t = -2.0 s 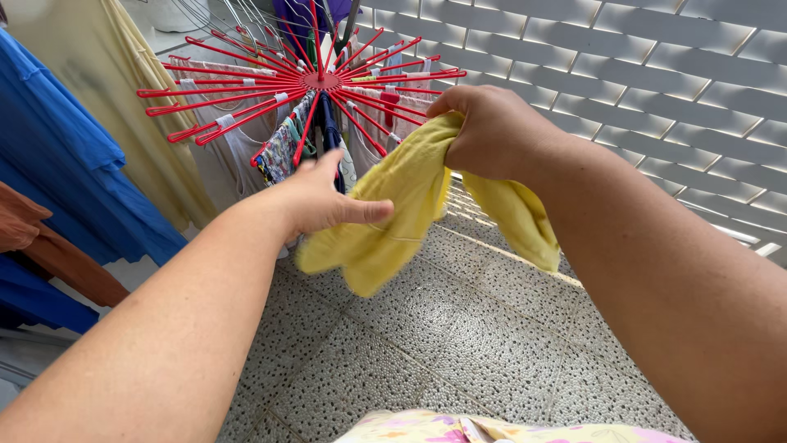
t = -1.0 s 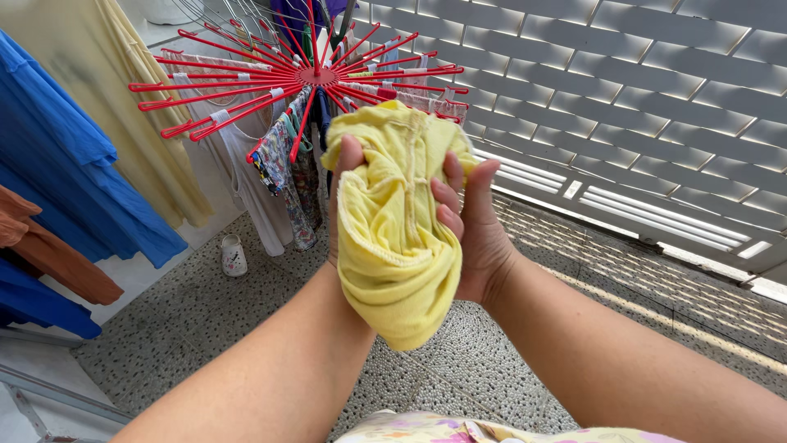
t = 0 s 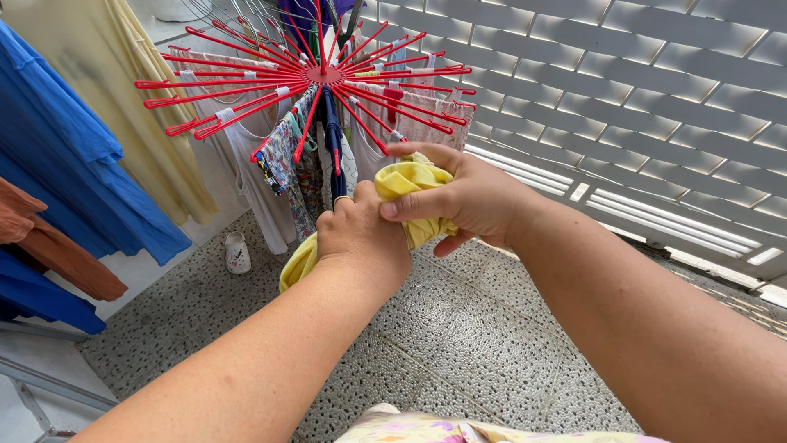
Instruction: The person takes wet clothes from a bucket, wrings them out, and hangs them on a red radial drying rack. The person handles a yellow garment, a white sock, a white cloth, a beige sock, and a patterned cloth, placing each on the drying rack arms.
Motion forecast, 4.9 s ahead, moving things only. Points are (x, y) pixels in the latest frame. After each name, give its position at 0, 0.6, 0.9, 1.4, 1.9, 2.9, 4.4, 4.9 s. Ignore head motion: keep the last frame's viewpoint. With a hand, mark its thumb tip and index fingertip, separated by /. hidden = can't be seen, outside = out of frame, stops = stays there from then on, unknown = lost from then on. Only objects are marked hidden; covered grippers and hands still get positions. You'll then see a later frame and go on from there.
yellow garment: (400, 203) (357, 214) (411, 148) (446, 198) (408, 262) (399, 212) (259, 423) (281, 414)
left hand: (393, 248)/(379, 202) (323, 165)/(377, 178) (364, 109)/(341, 92) (542, 290)/(533, 287) (458, 308)/(466, 297) (403, 269)/(355, 225) (272, 427)/(213, 306) (111, 294)/(100, 270)
right hand: (394, 208)/(399, 170) (390, 256)/(373, 227) (471, 97)/(440, 107) (391, 155)/(399, 167) (359, 234)/(377, 227) (400, 133)/(386, 169) (315, 157)/(297, 208) (404, 189)/(431, 183)

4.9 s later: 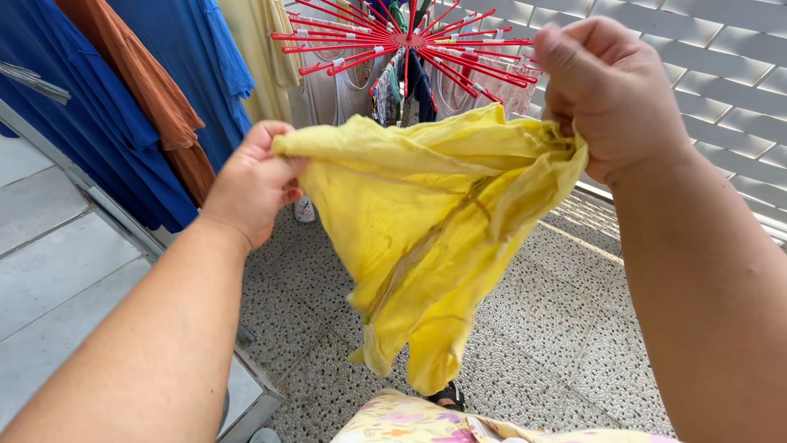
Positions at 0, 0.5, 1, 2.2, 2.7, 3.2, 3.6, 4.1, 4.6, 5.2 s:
yellow garment: (418, 221) (392, 237) (414, 158) (337, 270) (440, 273) (401, 208) (380, 102) (338, 118) (294, 88) (289, 82)
left hand: (311, 147)/(304, 133) (400, 201)/(386, 174) (421, 285)/(346, 237) (358, 187)/(368, 142) (366, 163)/(410, 184) (382, 106)/(414, 127) (348, 36)/(358, 40) (303, 46)/(313, 52) (251, 16)/(279, 28) (250, 21)/(266, 31)
right hand: (543, 40)/(544, 59) (405, 117)/(395, 114) outside (412, 172)/(404, 178) (368, 193)/(372, 195) (395, 157)/(378, 152) (414, 79)/(402, 102) (367, 82)/(368, 91) (315, 51)/(304, 99) (294, 49)/(299, 79)

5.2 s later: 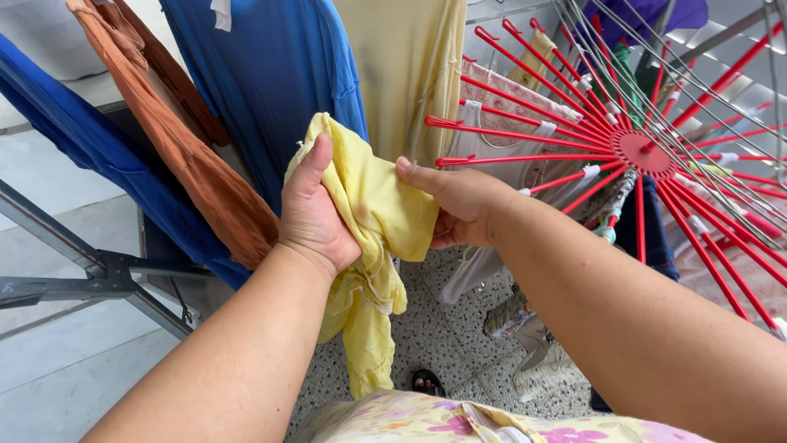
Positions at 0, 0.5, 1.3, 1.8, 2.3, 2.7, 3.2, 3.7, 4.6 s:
yellow garment: (369, 234) (383, 163) (438, 172) (447, 184) (442, 188) (455, 175) (473, 156) (463, 188) (478, 177)
left hand: (314, 137)/(357, 131) (367, 94)/(371, 91) (431, 180)/(432, 164) (421, 159)/(440, 164) (393, 201)/(374, 199) (398, 185)/(397, 167) (458, 179)/(449, 164) (424, 175)/(431, 178) (425, 178)/(423, 184)
right hand: (403, 161)/(398, 201) (413, 128)/(406, 153) (501, 136)/(520, 136) (458, 147)/(454, 153) (500, 125)/(495, 128) (542, 137)/(545, 140) (454, 178)/(447, 173) (473, 166)/(462, 173) (526, 139)/(538, 125)

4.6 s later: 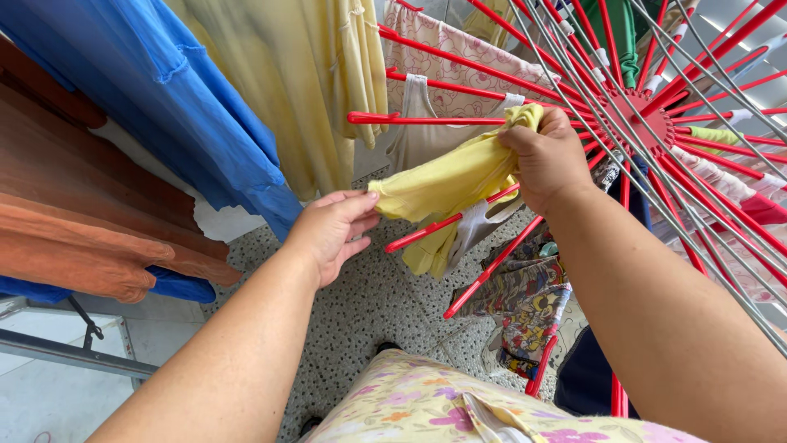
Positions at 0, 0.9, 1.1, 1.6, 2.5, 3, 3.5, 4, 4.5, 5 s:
yellow garment: (443, 185) (417, 209) (430, 204) (410, 211) (425, 212) (429, 210) (422, 210) (404, 213) stops
left hand: (373, 194)/(373, 195) (378, 198)/(371, 187) (371, 200)/(366, 198) (400, 227)/(384, 179) (399, 192)/(394, 193) (415, 205)/(409, 191) (397, 211)/(393, 198) (372, 229)/(355, 185) (328, 373)/(319, 308) outside/(299, 422)
right hand: (501, 132)/(516, 110) (413, 199)/(409, 182) (457, 178)/(454, 167) (425, 200)/(410, 161) (494, 174)/(490, 161) (467, 181)/(466, 154) (501, 165)/(525, 156) (492, 201)/(534, 154) (461, 333)/(485, 296) outside

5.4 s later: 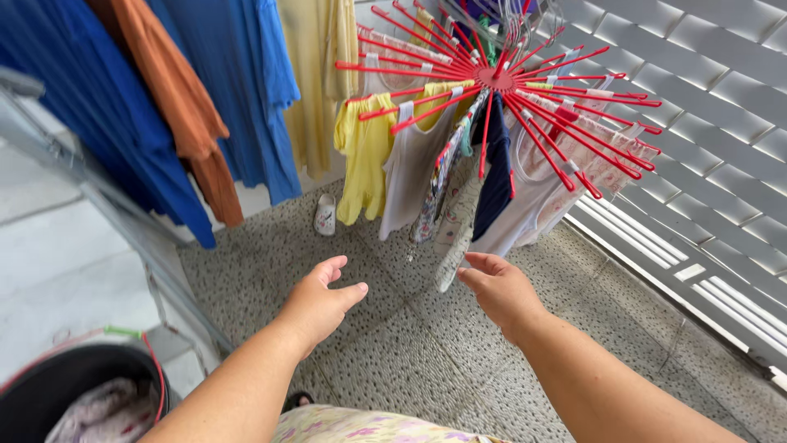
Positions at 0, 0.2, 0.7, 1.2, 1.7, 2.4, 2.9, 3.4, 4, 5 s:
pale pink underwear with small print: (98, 416) (98, 416) (98, 416) (98, 416) (98, 416) outside outside outside outside outside
left hand: (364, 289)/(343, 259) (360, 335)/(323, 305) outside outside outside outside outside outside outside/(39, 440) outside
right hand: (460, 273)/(465, 258) (454, 303)/(455, 285) (337, 394)/(334, 382) outside outside outside outside outside outside outside

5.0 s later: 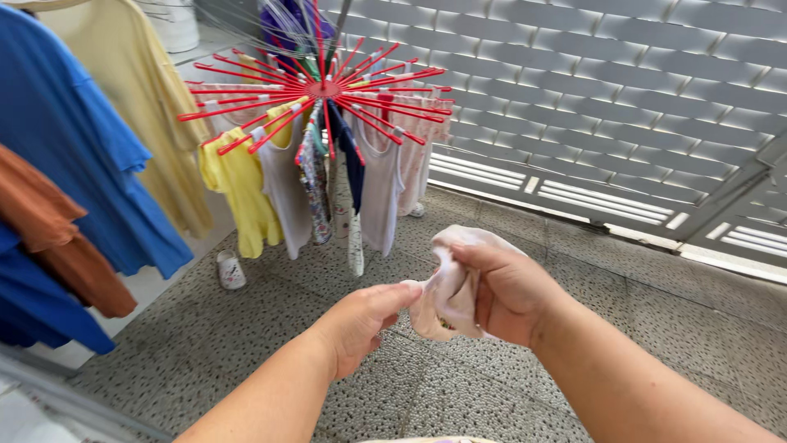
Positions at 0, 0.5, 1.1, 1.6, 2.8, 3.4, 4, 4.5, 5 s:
pale pink underwear with small print: (453, 285) (447, 247) (409, 179) (453, 142) (414, 103) (400, 94) hidden hidden hidden
left hand: (416, 293)/(419, 296) (445, 205)/(451, 217) (419, 150)/(423, 162) (457, 114)/(461, 114) (398, 103)/(398, 103) (377, 117)/(368, 116) (290, 216)/(277, 222) outside outside
right hand: (459, 245)/(445, 250) (451, 186)/(434, 198) (413, 135)/(408, 143) (472, 102)/(462, 114) (432, 95)/(430, 100) (417, 96)/(412, 104) (324, 177)/(319, 183) (215, 341)/(217, 346) (113, 417)/(120, 422)

